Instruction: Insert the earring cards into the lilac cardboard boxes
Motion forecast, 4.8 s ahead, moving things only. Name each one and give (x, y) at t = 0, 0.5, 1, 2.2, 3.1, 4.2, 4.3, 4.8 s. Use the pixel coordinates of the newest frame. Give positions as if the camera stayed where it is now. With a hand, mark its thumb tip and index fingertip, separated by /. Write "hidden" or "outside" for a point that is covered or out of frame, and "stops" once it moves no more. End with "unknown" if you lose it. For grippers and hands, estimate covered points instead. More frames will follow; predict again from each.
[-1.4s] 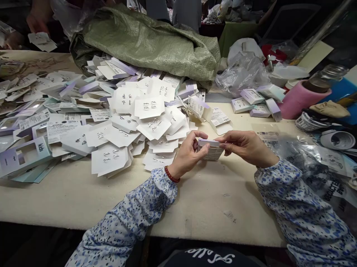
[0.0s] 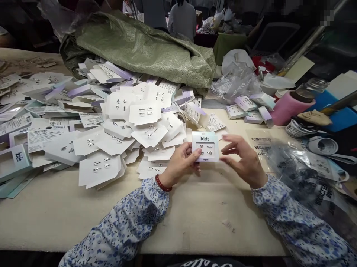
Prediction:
lilac cardboard earring box: (205, 146) (255, 107) (243, 132) stops
lilac cardboard earring box: (215, 123) (215, 123) (214, 159) (216, 177) stops
white earring card: hidden (186, 142) (186, 142) (204, 137) (207, 143) (206, 152) (205, 152) (209, 145)
left hand: (205, 151)/(201, 148) (210, 162)/(208, 162) (205, 156)/(204, 160) (197, 146)/(195, 150) (201, 149)/(199, 157) (205, 150)/(201, 148) (206, 152)/(201, 149) (200, 148)/(195, 147)
right hand: (215, 162)/(215, 151) (233, 125)/(235, 128) (228, 165)/(243, 168) (226, 144)/(223, 143) (214, 151)/(213, 150) (216, 154)/(220, 163) (216, 154)/(219, 163) (220, 150)/(219, 156)

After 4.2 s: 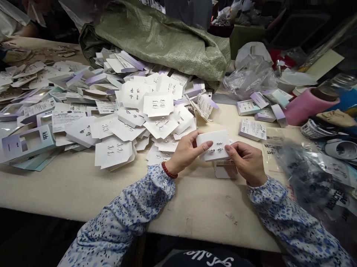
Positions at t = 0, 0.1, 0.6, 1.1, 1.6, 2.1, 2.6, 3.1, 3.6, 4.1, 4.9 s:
lilac cardboard earring box: (224, 168) (224, 168) (224, 168) (224, 168) (224, 168) (227, 161) (228, 157) (228, 153) (235, 160) (229, 146) (228, 162)
white earring card: (214, 145) (213, 145) (218, 139) (222, 138) (221, 148) (239, 151) (258, 159) (255, 177) (296, 186) (251, 180) (241, 163)
left hand: (214, 141)/(210, 140) (215, 144)/(209, 141) (209, 140)/(203, 138) (215, 146)/(210, 130) (223, 163)/(220, 133) (236, 163)/(239, 139) (221, 166)/(225, 152) (227, 153)/(237, 146) (250, 148)/(247, 153) (213, 143)/(212, 147) (218, 172)/(227, 168)
right hand: (225, 146)/(228, 156) (225, 147)/(227, 157) (229, 144)/(227, 150) (233, 139)/(233, 151) (232, 147)/(232, 157) (224, 161)/(238, 136) (254, 164)/(256, 148) (252, 188)/(249, 166) (298, 198)/(287, 175) (253, 198)/(244, 167) (232, 178)/(241, 147)

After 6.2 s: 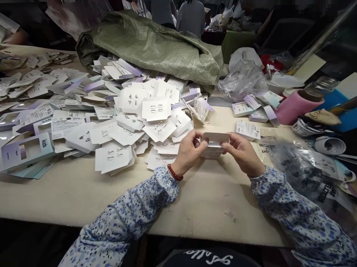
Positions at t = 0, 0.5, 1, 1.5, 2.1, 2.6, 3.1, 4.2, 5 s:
lilac cardboard earring box: (214, 146) (214, 142) (214, 143) (221, 154) (220, 150) (216, 149) stops
left hand: (209, 140)/(205, 140) (209, 140)/(209, 140) (208, 140)/(207, 136) (216, 148)/(209, 139) (210, 146)/(213, 147) (213, 146)/(215, 139) (207, 144)/(212, 141) (211, 143)/(208, 143) (208, 149)/(212, 144)
right hand: (219, 143)/(217, 140) (226, 141)/(228, 137) (221, 144)/(218, 142) (233, 137)/(219, 145) (231, 146)/(218, 148) (221, 141)/(215, 144) (222, 146)/(215, 140) (221, 145)/(217, 143) (219, 151)/(217, 142)

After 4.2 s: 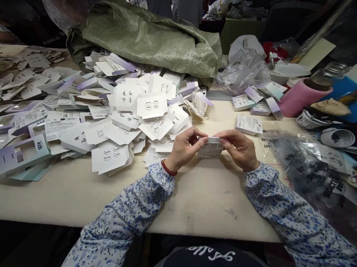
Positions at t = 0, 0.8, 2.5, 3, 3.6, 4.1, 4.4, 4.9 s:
lilac cardboard earring box: (211, 148) (213, 146) (238, 105) stops
lilac cardboard earring box: (201, 102) (201, 102) (227, 156) stops
white earring card: hidden hidden (190, 109) (216, 114) (216, 138) (214, 154) (213, 149) (214, 144)
left hand: (210, 139)/(207, 139) (207, 146)/(211, 140) (207, 148)/(211, 145) (200, 138)/(196, 125) (208, 140)/(206, 145) (212, 144)/(212, 147) (215, 145)/(204, 127) (208, 141)/(205, 137)
right hand: (221, 141)/(217, 138) (219, 147)/(216, 138) (212, 131)/(218, 137) (235, 112)/(236, 116) (227, 139)/(222, 144) (231, 139)/(227, 135) (223, 145)/(221, 149) (221, 146)/(222, 153)

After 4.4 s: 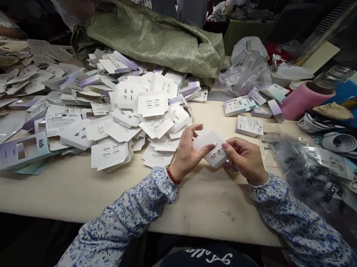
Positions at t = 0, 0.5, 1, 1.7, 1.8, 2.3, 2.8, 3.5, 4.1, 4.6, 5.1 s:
lilac cardboard earring box: (230, 165) (230, 165) (230, 165) (230, 165) (230, 165) (230, 165) (230, 165) (230, 165) (230, 165) (230, 154) (230, 146)
white earring card: (212, 149) (213, 144) (214, 147) (215, 148) (216, 147) (220, 143) (218, 146) (217, 144) (240, 132) (243, 144) (247, 159)
left hand: (214, 145)/(204, 127) (207, 141)/(205, 137) (212, 146)/(209, 137) (213, 148)/(210, 134) (211, 148)/(202, 124) (221, 166)/(210, 126) (221, 162)/(211, 137) (218, 154)/(208, 137) (225, 158)/(215, 131) (236, 165)/(237, 157) (216, 149)/(225, 144)
right hand: (222, 145)/(220, 150) (220, 146)/(221, 153) (219, 145)/(217, 150) (220, 144)/(214, 147) (221, 143)/(216, 147) (228, 140)/(223, 149) (226, 141)/(221, 149) (209, 155)/(224, 134) (235, 145)/(242, 125) unknown

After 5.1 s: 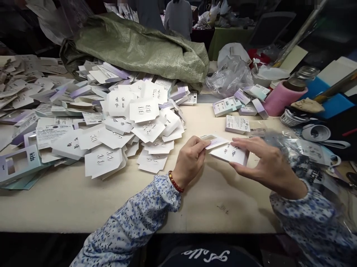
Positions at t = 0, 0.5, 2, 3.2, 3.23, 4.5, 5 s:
lilac cardboard earring box: (214, 142) (216, 141) (205, 145) (203, 147) (203, 147) (208, 146) (208, 145)
white earring card: (230, 153) (228, 145) hidden hidden hidden hidden hidden
left hand: (205, 147)/(213, 142) (205, 147)/(214, 142) (202, 141)/(200, 142) (201, 143)/(197, 143) (201, 142)/(197, 143) (202, 151)/(207, 147) (203, 149)/(206, 144)
right hand: (230, 162)/(229, 144) (215, 147)/(224, 138) (208, 137)/(212, 143) (210, 141)/(211, 148) (210, 141)/(212, 147) (213, 138)/(220, 150) (212, 139)/(220, 150)

